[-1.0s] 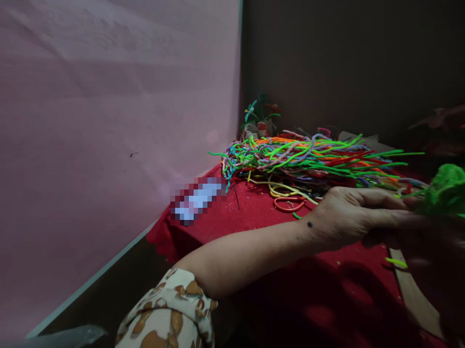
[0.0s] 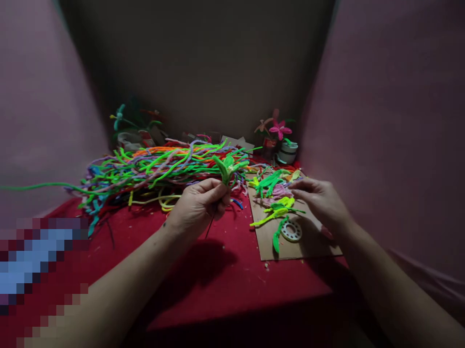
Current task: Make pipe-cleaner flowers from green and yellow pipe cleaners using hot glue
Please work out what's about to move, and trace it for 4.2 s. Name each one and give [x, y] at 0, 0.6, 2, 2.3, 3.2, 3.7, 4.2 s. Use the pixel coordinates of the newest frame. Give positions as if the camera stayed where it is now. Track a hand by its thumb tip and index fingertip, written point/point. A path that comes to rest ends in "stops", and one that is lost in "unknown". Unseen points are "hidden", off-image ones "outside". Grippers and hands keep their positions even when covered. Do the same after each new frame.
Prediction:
green pipe-cleaner flower: [228, 169] [230, 173] [248, 187] [247, 187] [232, 176] stops
pink hot glue gun: [327, 232] [327, 232] [327, 232] [327, 232] [347, 228] hidden hidden
green pipe-cleaner petal: [283, 174] [293, 177] [278, 203] [265, 204] [253, 190] stops
left hand: [230, 186]/[225, 194] [232, 189]/[229, 196] [249, 203]/[251, 214] [247, 203]/[248, 212] [236, 192]/[234, 199] [233, 189]/[233, 204] [234, 190]/[233, 204]
right hand: [291, 190]/[287, 189] [293, 187]/[290, 186] [261, 205]/[261, 202] [267, 212]/[269, 205] [345, 239]/[345, 224] unknown

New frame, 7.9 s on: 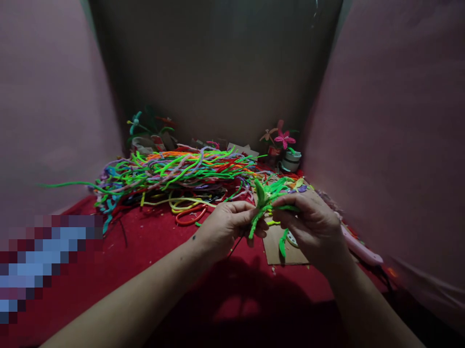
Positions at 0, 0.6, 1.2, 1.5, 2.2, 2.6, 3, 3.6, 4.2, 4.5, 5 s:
green pipe-cleaner flower: [262, 197] [264, 200] [266, 203] [268, 205] [279, 215] [281, 216] [280, 216] [272, 208] [248, 179] [248, 181] [251, 183]
green pipe-cleaner petal: [284, 208] [281, 211] [283, 212] [286, 212] [295, 230] [296, 232] [292, 230] [291, 218] hidden hidden hidden
left hand: [262, 211]/[263, 220] [262, 214]/[258, 225] [264, 221]/[253, 228] [268, 223]/[257, 232] [268, 230]/[263, 238] [270, 239]/[268, 240] [264, 244]/[267, 249] [264, 229]/[255, 241] [248, 197]/[249, 206] [250, 200]/[250, 210] [254, 200]/[249, 217]
right hand: [276, 213]/[272, 211] [277, 212]/[270, 214] [276, 212]/[275, 213] [280, 218]/[285, 211] [270, 227]/[276, 235] [271, 231]/[271, 229] [243, 243]/[268, 244] [267, 226]/[269, 221] [305, 212]/[302, 210] [292, 234]/[281, 229] [283, 238]/[280, 245]

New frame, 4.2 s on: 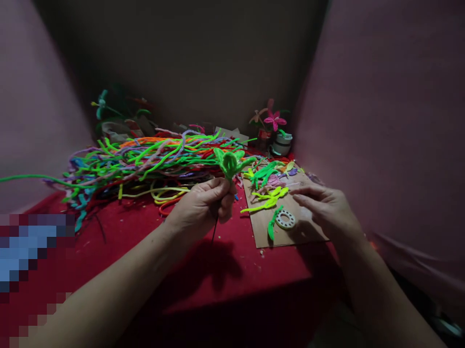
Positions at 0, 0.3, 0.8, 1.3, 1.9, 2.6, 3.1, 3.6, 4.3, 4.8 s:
green pipe-cleaner flower: [230, 163] [231, 166] [234, 168] [231, 166] [226, 164] [249, 183] [243, 184] [251, 186] [244, 175] [241, 175]
green pipe-cleaner petal: [271, 228] [271, 228] [269, 233] [277, 213] [275, 195] [275, 205] [266, 212] [275, 207] [266, 200] [265, 196]
left hand: [231, 183]/[232, 192] [234, 186]/[234, 197] [237, 186]/[233, 204] [233, 184]/[233, 198] [232, 183]/[229, 190] [250, 203]/[258, 205] [244, 202]/[248, 211] [248, 208]/[252, 216] [243, 194]/[243, 209] [245, 194]/[243, 212]
right hand: [293, 195]/[290, 194] [280, 218]/[269, 214] [272, 223]/[269, 230] [281, 212]/[277, 211] [274, 206]/[273, 202] [259, 209]/[255, 205] unknown

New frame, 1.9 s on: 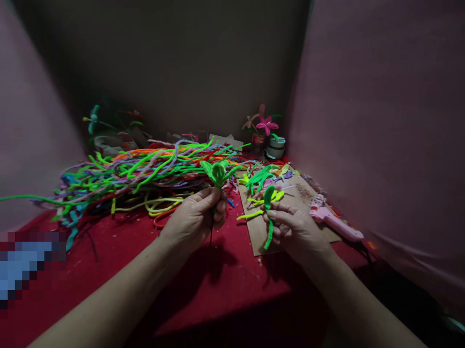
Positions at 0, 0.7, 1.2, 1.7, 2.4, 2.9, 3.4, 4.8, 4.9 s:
green pipe-cleaner flower: [217, 173] [242, 191] [234, 193] [243, 194] [235, 184] [234, 183] [226, 177] stops
pink hot glue gun: [331, 218] [331, 218] [331, 218] [331, 218] [331, 218] [327, 216] [337, 211] hidden hidden
green pipe-cleaner petal: [269, 201] [268, 212] [259, 221] [270, 214] [259, 208] [258, 203] [250, 198] [244, 198] [243, 198]
left hand: [224, 192]/[223, 199] [243, 211]/[251, 213] [235, 212]/[242, 219] [241, 217]/[246, 224] [236, 203]/[237, 218] [238, 203]/[237, 221] [230, 197]/[228, 209] [229, 197]/[227, 216] [229, 197]/[227, 216]
right hand: [268, 212]/[267, 208] [252, 217]/[249, 213] unknown

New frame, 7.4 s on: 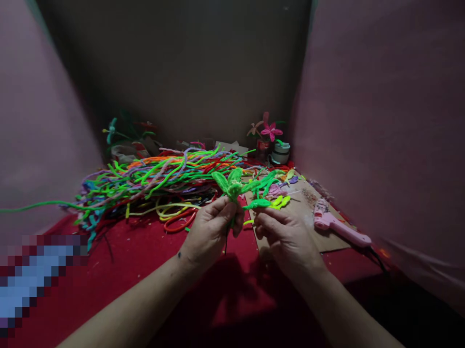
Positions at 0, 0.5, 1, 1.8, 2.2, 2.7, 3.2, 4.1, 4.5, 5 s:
green pipe-cleaner flower: [232, 185] [243, 193] [248, 194] [245, 191] [243, 191] [244, 192] [247, 194] [250, 193] [243, 195] [237, 193]
green pipe-cleaner petal: [259, 204] [264, 201] [263, 203] [268, 194] [262, 189] hidden hidden hidden hidden hidden
left hand: [238, 204]/[239, 219] [243, 210]/[248, 223] [243, 208]/[242, 228] [243, 210]/[245, 227] [239, 207]/[239, 228] [240, 209]/[239, 232] [244, 211]/[243, 236] [245, 209]/[241, 223] [237, 207]/[231, 189] [229, 205]/[228, 211]
right hand: [259, 217]/[254, 214] [265, 203]/[266, 211] [261, 207]/[259, 208] [267, 200]/[263, 195] [253, 205]/[248, 203] [249, 209]/[245, 209] [247, 210]/[242, 205] [248, 209]/[245, 206] [243, 209]/[243, 207] [240, 212]/[242, 210]

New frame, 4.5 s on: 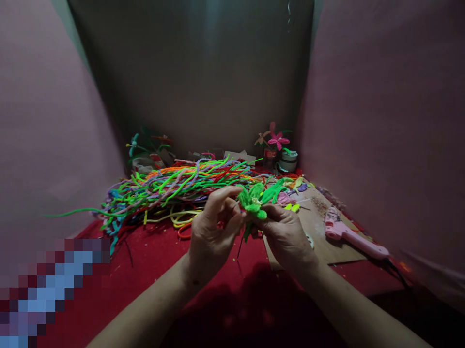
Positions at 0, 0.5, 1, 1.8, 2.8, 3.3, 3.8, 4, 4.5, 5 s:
green pipe-cleaner flower: [254, 203] [248, 202] [248, 204] [243, 217] [252, 206] [248, 211] [245, 210] [242, 211] [238, 213] [238, 217]
left hand: [248, 215]/[242, 197] [241, 212]/[240, 218] [250, 216]/[245, 221] [226, 199]/[227, 189] [260, 225]/[257, 226] [257, 226]/[254, 219] [259, 224]/[257, 225] [257, 224]/[255, 232] [250, 225]/[257, 229] [250, 230]/[252, 221]
right hand: [253, 217]/[253, 215] [251, 219]/[252, 218] [251, 220]/[252, 218] [249, 233]/[252, 239] [262, 229]/[267, 223] [258, 229]/[261, 225] [257, 228]/[263, 225] [254, 229]/[260, 226] [251, 227]/[257, 227] [250, 234]/[258, 223]

